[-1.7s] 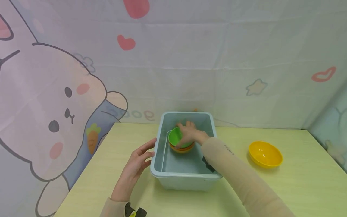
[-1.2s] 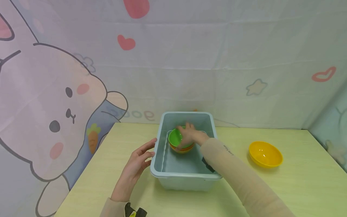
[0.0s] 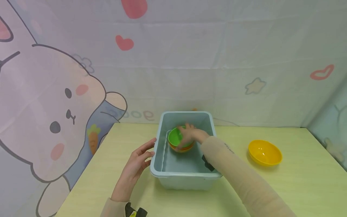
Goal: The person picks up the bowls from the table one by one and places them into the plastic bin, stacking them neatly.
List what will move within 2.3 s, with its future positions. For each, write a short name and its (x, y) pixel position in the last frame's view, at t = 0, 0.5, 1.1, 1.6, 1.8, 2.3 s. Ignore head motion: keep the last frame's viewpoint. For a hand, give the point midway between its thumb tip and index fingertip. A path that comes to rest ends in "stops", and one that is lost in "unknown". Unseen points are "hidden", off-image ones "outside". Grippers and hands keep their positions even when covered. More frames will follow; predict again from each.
right hand: (175, 136) (175, 131) (172, 129) (173, 128) (174, 127) (179, 125)

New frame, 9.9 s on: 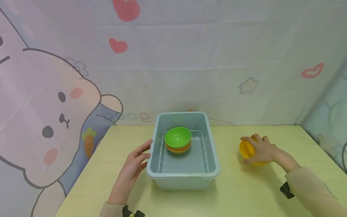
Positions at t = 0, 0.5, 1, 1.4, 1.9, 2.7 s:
yellow plastic bowl: (255, 151) (251, 149) (248, 145) (243, 141) (235, 134) (227, 127)
right hand: (236, 147) (233, 146) (229, 143) (225, 140) (218, 134) (212, 128)

